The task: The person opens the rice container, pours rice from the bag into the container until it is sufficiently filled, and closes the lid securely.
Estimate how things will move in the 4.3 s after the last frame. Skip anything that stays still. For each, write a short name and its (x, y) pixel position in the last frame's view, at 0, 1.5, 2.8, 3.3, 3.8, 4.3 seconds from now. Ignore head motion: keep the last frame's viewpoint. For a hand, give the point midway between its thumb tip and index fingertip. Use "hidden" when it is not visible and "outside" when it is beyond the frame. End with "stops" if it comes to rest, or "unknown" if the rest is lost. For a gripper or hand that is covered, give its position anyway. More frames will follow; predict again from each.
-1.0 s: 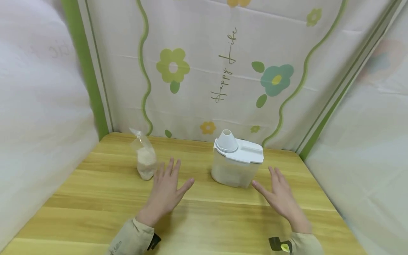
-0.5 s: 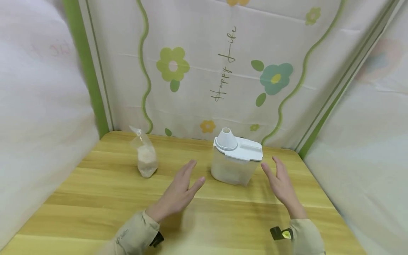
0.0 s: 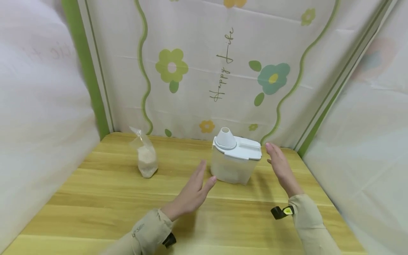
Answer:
translucent rice container with white lid: (235, 159) (236, 159) (233, 165) (230, 167) (226, 168) (222, 168)
left hand: (210, 169) (222, 160) (220, 163) (216, 168) (210, 171) (205, 173)
right hand: (270, 144) (259, 140) (263, 155) (256, 162) (251, 167) (246, 170)

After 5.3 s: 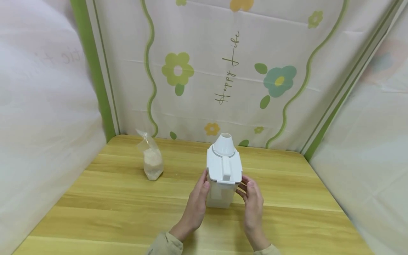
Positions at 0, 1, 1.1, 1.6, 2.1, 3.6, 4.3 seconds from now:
left hand: (206, 176) (203, 181) (202, 181) (196, 172) (203, 172) (204, 173) (201, 172)
right hand: (246, 180) (240, 186) (238, 186) (240, 178) (233, 177) stops

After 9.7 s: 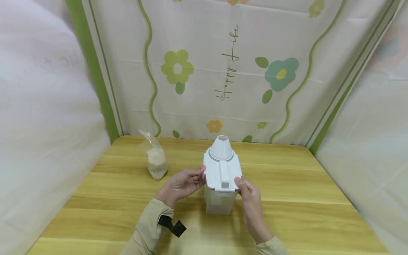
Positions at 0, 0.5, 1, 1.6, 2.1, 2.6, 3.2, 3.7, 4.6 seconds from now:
left hand: (205, 171) (205, 171) (205, 170) (206, 168) (206, 167) (203, 161) (216, 182) (218, 186) (218, 187)

